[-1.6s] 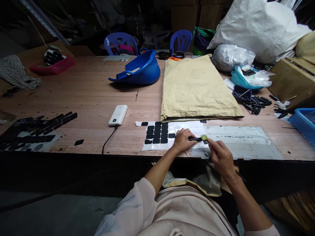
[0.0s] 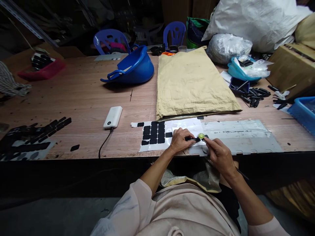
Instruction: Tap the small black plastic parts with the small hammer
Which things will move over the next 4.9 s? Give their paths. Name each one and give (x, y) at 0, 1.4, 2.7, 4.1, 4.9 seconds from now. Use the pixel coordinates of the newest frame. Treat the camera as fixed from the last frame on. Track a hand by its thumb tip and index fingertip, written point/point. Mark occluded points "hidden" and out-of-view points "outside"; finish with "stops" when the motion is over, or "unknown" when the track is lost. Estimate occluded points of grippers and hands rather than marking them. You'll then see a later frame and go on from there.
small hammer with yellow-green tip: (205, 140) (216, 134) (218, 129) stops
left hand: (195, 140)/(194, 139) (196, 140)/(196, 136) (192, 132)/(192, 136) (199, 107)/(200, 106) (194, 133)/(194, 132)
right hand: (208, 144)/(202, 137) (218, 139)/(216, 132) (222, 133)/(219, 128) stops

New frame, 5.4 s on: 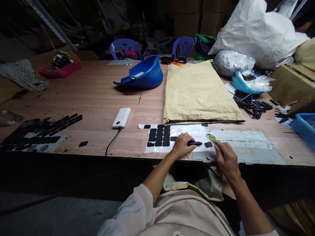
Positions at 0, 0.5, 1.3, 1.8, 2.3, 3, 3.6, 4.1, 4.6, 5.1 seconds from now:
small hammer with yellow-green tip: (214, 142) (201, 145) (223, 135) (224, 136) (224, 136) (224, 136) (223, 136) (224, 136) (206, 144) (209, 144)
slim black plastic part: (194, 144) (193, 143) (195, 144) (197, 150) hidden hidden hidden hidden hidden hidden
slim black plastic part: hidden hidden hidden hidden hidden hidden (196, 124) (198, 144) stops
left hand: (195, 146)/(194, 143) (195, 146)/(195, 143) (194, 146)/(194, 144) (198, 153)/(197, 150) (194, 182)/(195, 176) (189, 113)/(192, 111) (194, 125)/(195, 125) (196, 146)/(196, 144) stops
right hand: (216, 146)/(212, 140) (204, 149)/(200, 142) (225, 138)/(223, 133) (227, 138)/(225, 135) (226, 138)/(226, 135) (226, 139)/(226, 136) (226, 139)/(226, 136) (227, 139)/(226, 136) (208, 149)/(203, 140) (211, 148)/(206, 140)

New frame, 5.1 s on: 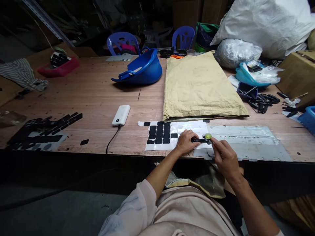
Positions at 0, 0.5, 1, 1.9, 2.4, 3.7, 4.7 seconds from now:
small hammer with yellow-green tip: (211, 140) (232, 132) (232, 132) (231, 132) (231, 133) (223, 136) (208, 141)
left hand: (198, 143)/(198, 140) (199, 139)/(198, 140) (197, 135)/(195, 141) (201, 129)/(202, 128) (210, 113)/(211, 108) (197, 145)/(197, 141) (197, 145)/(197, 142)
right hand: (213, 145)/(208, 137) (234, 135)/(232, 131) (234, 136)/(233, 131) (234, 135)/(233, 131) (233, 137)/(232, 132) (223, 140)/(220, 135) (212, 146)/(206, 138)

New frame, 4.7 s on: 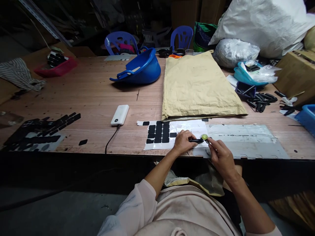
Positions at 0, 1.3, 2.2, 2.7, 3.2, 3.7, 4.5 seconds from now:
small hammer with yellow-green tip: (207, 140) (226, 129) (226, 130) (226, 130) (226, 130) (226, 130) (222, 131)
slim black plastic part: (195, 140) (194, 166) hidden hidden hidden hidden hidden
slim black plastic part: hidden hidden hidden hidden hidden (194, 123) (196, 141)
left hand: (196, 144)/(195, 141) (193, 171)/(194, 167) (189, 113)/(192, 103) (184, 100)/(184, 106) (192, 113)/(189, 112) (191, 127)/(191, 125) (195, 144)/(195, 140)
right hand: (210, 145)/(205, 137) (228, 133)/(227, 128) (228, 133)/(227, 128) (228, 132)/(227, 128) (228, 132)/(227, 130) (228, 132)/(227, 130) (223, 136)/(219, 131)

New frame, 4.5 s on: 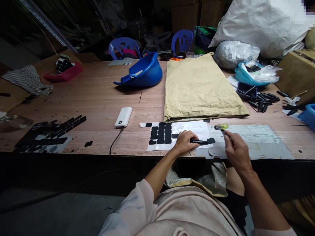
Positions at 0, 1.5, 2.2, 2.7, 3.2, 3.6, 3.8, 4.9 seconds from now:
small hammer with yellow-green tip: (223, 131) (236, 129) stops
slim black plastic part: (198, 142) (200, 141) (198, 171) hidden hidden hidden hidden hidden
left hand: (198, 145)/(198, 141) (196, 145)/(198, 141) (197, 173)/(198, 173) (196, 132)/(197, 134) (185, 103)/(186, 103) (187, 102)/(188, 101) (191, 113)/(194, 108) (197, 143)/(197, 140)
right hand: (225, 136)/(221, 131) (237, 132)/(236, 128) stops

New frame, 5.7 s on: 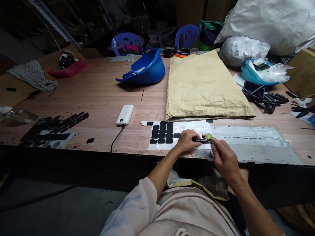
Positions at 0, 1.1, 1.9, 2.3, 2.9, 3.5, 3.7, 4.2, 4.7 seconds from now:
small hammer with yellow-green tip: (210, 141) (237, 132) (239, 131) (238, 131) (238, 132) (238, 131) (239, 132) (239, 131) (241, 131)
slim black plastic part: (200, 140) (201, 141) (200, 172) hidden hidden hidden hidden hidden hidden
slim black plastic part: hidden hidden hidden hidden hidden hidden (184, 115) (200, 141) (200, 140)
left hand: (200, 143)/(200, 141) (198, 143)/(200, 140) (199, 174)/(199, 173) (201, 181)/(203, 175) (184, 107)/(188, 102) (184, 115)/(183, 112) (183, 119)/(184, 117) (196, 144)/(199, 140) (198, 143)/(199, 139)
right hand: (212, 146)/(207, 137) (237, 135)/(235, 130) (239, 135)/(239, 130) (239, 135)/(239, 130) (239, 135)/(240, 130) (239, 136)/(239, 130) (239, 134)/(239, 130) (240, 135)/(240, 131) (242, 135)/(240, 131)

